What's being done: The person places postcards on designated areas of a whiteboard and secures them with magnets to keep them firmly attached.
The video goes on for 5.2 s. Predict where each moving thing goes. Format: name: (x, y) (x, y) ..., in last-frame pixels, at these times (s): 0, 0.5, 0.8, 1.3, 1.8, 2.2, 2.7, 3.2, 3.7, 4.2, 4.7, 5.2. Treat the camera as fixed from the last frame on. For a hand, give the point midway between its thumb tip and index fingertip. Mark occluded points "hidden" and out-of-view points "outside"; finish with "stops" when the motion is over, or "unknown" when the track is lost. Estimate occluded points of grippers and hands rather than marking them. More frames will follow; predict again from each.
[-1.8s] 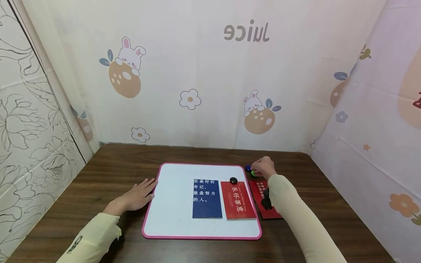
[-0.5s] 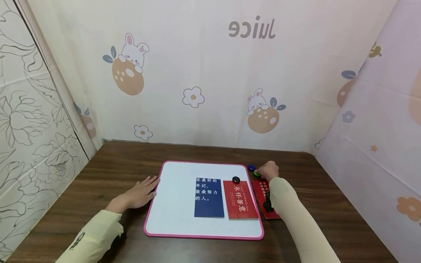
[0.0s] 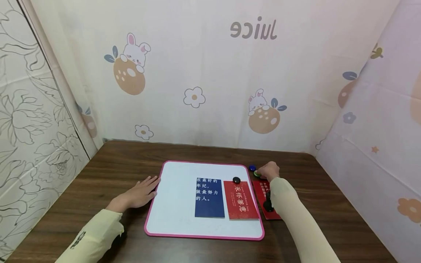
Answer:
green round magnet: (257, 174) (257, 173) (257, 173) (256, 172) (254, 171) (252, 170) (247, 172) (243, 172) (240, 174) (236, 174) (232, 174) (228, 175)
right hand: (266, 173) (266, 173) (267, 173) (265, 171) (263, 169) (260, 169) (254, 171) (249, 171) (246, 171) (243, 172) (239, 172) (235, 172)

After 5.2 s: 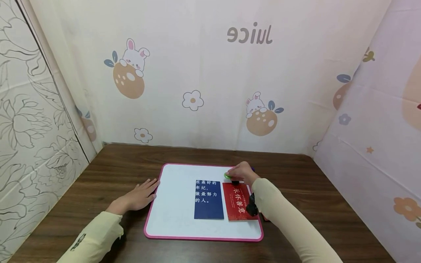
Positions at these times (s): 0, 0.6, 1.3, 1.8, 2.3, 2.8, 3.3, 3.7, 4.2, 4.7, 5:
green round magnet: (227, 176) (223, 177) (217, 177) (213, 178) (209, 178) stops
right hand: (234, 174) (229, 175) (223, 175) (218, 176) (215, 177) stops

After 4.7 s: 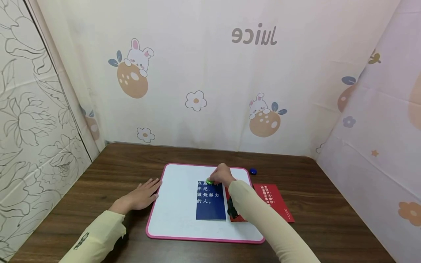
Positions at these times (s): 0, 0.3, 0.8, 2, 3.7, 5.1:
right hand: (215, 179) (217, 179) (226, 177) (259, 179) (292, 195) (288, 196)

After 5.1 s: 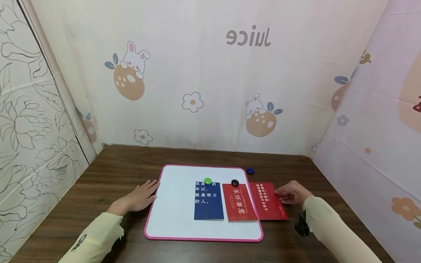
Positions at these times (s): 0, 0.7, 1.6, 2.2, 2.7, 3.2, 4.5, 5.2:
dark red postcard with two lines of white text: (270, 201) (269, 200) (266, 194) (256, 190) (248, 187) (239, 186) (211, 186) (197, 188)
right hand: (285, 194) (284, 193) (282, 186) (271, 182) (262, 179) (253, 178) (228, 178) (213, 179)

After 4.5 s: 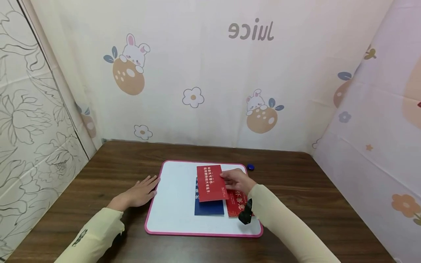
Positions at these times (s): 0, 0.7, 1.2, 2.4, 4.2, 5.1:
dark red postcard with two lines of white text: (212, 183) (198, 185) (190, 187) (181, 189) (179, 191) (178, 192)
right hand: (228, 174) (214, 176) (207, 178) (198, 181) (196, 185) (196, 185)

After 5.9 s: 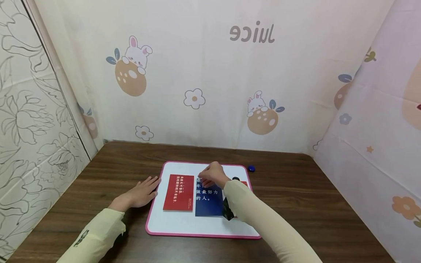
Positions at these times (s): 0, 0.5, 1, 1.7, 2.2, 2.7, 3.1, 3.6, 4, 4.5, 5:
right hand: (205, 178) (215, 172) (225, 168) (242, 162) (251, 161) (259, 163) (262, 165) stops

